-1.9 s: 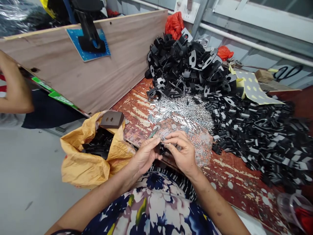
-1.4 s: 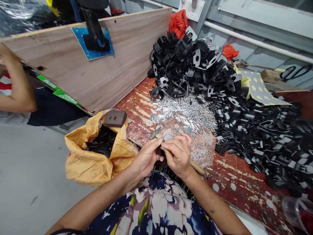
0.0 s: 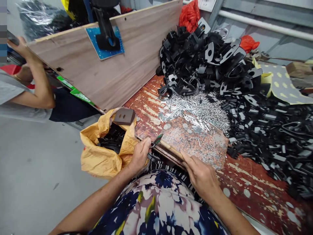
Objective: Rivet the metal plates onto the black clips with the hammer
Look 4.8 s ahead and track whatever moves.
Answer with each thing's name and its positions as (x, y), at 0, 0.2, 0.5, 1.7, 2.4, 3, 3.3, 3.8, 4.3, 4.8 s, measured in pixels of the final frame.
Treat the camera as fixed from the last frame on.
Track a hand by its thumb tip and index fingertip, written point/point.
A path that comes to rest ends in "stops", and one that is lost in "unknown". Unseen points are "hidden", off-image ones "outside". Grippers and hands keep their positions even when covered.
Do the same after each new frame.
green-headed hammer with wooden handle: (174, 151) (179, 147) (208, 158) stops
black clip with holed plate: (152, 151) (136, 147) hidden hidden hidden hidden hidden hidden hidden hidden
black clip plate with round hole: hidden hidden hidden (182, 148) (188, 153) (200, 154) (194, 154) (189, 153) (182, 146) (182, 148)
small black clip piece: hidden hidden hidden (235, 118) (218, 144) (200, 162) (193, 163) (188, 162) (178, 151) (178, 154)
left hand: (150, 140)/(149, 149) (138, 136)/(140, 139) unknown
right hand: (188, 164)/(180, 150) (189, 159)/(184, 149) (190, 142)/(186, 140) (240, 119)/(235, 114) (224, 147)/(217, 143) (203, 154)/(197, 149) (196, 159)/(191, 153) (192, 159)/(185, 150) (207, 134)/(199, 129) (222, 131)/(218, 131)

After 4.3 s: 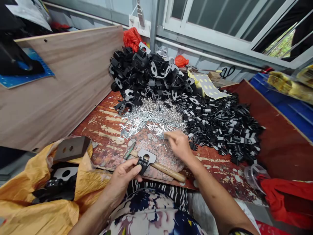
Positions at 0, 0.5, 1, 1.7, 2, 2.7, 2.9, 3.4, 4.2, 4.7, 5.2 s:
green-headed hammer with wooden handle: (157, 166) (157, 166) (157, 166) (157, 166) (157, 166) (157, 166) (157, 166) (157, 166) (157, 166) (157, 166) (146, 163)
black clip plate with round hole: (146, 159) (145, 162) (147, 161) (149, 159) (159, 172) (152, 169) (152, 168) (150, 169) (144, 161) (126, 179) (116, 177)
small black clip piece: (142, 166) (142, 169) (143, 169) (147, 169) (157, 184) (146, 183) (143, 175) (142, 178) (139, 171) (125, 181) hidden
left hand: (144, 166)/(143, 169) (143, 168)/(142, 172) (145, 169)/(142, 171) (151, 173)/(148, 174) (158, 187)/(152, 194) (153, 182)/(146, 191) (150, 176)/(143, 184) (145, 172)/(141, 178) (140, 161)/(141, 165) (129, 185)/(124, 176) (114, 164)/(117, 173)
right hand: (168, 139)/(160, 136) (180, 132)/(178, 132) (190, 137)/(186, 135) (168, 154)/(169, 156) (158, 201)/(161, 181) (172, 163)/(172, 163) (181, 154)/(178, 153) (185, 153)/(180, 151) (147, 169)/(142, 175) (141, 175)/(137, 178) (156, 167)/(151, 159)

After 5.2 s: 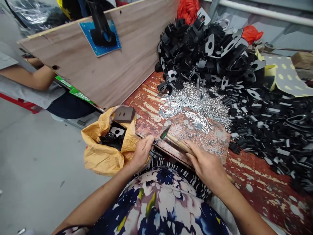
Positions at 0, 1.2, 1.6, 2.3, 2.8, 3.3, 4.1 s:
green-headed hammer with wooden handle: (182, 146) (183, 152) stops
black clip plate with round hole: (154, 148) (123, 136) hidden hidden hidden hidden hidden
black clip plate with round hole: hidden hidden hidden (181, 134) (189, 142) (207, 147) (203, 151)
small black clip piece: hidden hidden hidden hidden (244, 115) (205, 155) (199, 157)
left hand: (153, 137)/(154, 145) (125, 128)/(125, 129) (143, 134)/(141, 135) (178, 136)/(172, 140) (187, 145)/(181, 144) (209, 154)/(205, 156) (201, 155)/(199, 157)
right hand: (191, 153)/(187, 144) (194, 125)/(189, 125) (204, 81)/(203, 76) (230, 113)/(227, 111) (244, 117)/(235, 112) (212, 150)/(204, 145) (204, 156)/(198, 149)

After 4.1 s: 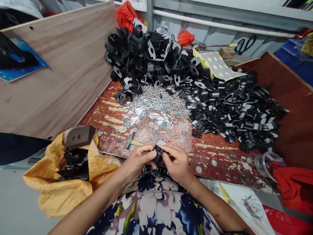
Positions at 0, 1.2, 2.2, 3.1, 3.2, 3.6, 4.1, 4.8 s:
green-headed hammer with wooden handle: (139, 144) (139, 144) (139, 144) (139, 144) (139, 144) (148, 149) (136, 148) (139, 140)
black clip plate with round hole: (160, 148) (160, 151) (141, 142) (127, 158) (126, 164) (119, 161) (119, 160) (70, 163)
small black clip piece: (157, 155) (152, 151) (134, 153) (125, 161) hidden hidden hidden hidden
left hand: (157, 153)/(159, 155) (158, 153)/(148, 164) (136, 142)/(139, 147) (131, 161)/(127, 155) (121, 162)/(120, 156) (114, 150)/(120, 156) (114, 150)/(117, 160) (53, 153)/(61, 153)
right hand: (163, 152)/(155, 148) (168, 143)/(164, 142) (149, 148)/(139, 149) (134, 158)/(129, 160) (136, 156)/(133, 151) (155, 151)/(153, 146) (153, 154)/(141, 144) (147, 135)/(145, 136)

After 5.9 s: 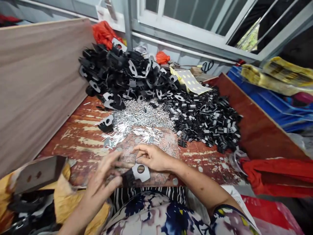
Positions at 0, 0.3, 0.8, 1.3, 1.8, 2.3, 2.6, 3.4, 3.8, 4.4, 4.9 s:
black clip plate with round hole: (137, 173) (144, 171) (138, 171) (137, 166) (147, 165) (139, 169) (127, 161) (122, 166) (121, 166) (115, 169) (106, 167)
small black clip piece: hidden hidden (181, 127) (170, 139) (146, 174) (139, 177) (127, 170) (119, 174) (118, 176) (110, 180) (101, 182)
left hand: (122, 173)/(123, 156) (139, 180)/(137, 181) (131, 171)/(132, 170) (132, 171)/(131, 168) (145, 174)/(144, 175) (139, 175)/(141, 177) (127, 173)/(129, 175) (120, 175)/(122, 176) (124, 173)/(119, 187) (111, 176)/(109, 185) (101, 170)/(107, 174)
right hand: (136, 161)/(127, 155) (165, 141)/(160, 139) (184, 127)/(183, 121) (172, 139)/(168, 136) (156, 154)/(150, 156) (145, 175)/(135, 171) (137, 151)/(129, 152) (139, 137)/(136, 136) (130, 180)/(112, 178) (129, 139)/(127, 144) (115, 169)/(98, 162)

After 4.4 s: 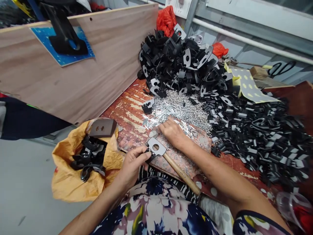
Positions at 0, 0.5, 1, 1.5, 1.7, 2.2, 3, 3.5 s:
green-headed hammer with wooden handle: (174, 166) (174, 166) (165, 158) (157, 151) (167, 158) (159, 164) (165, 157) hidden
black clip plate with round hole: (155, 148) (151, 144) (155, 146) (137, 168) (135, 170) (138, 165) (88, 152) hidden
small black clip piece: (150, 155) (146, 154) (136, 159) (127, 165) hidden hidden hidden hidden
left hand: (152, 153)/(148, 159) (146, 144)/(148, 149) (152, 149)/(148, 155) (132, 164)/(130, 156) (128, 158)/(133, 155) (135, 151)/(136, 161) (84, 149)/(88, 142) (81, 164)/(73, 152)
right hand: (165, 127)/(162, 131) (159, 148)/(151, 137) (149, 161)/(138, 155) (160, 166)/(157, 159) (173, 165)/(176, 164) (178, 173)/(170, 160) (168, 169)/(158, 162) (98, 141)/(96, 125)

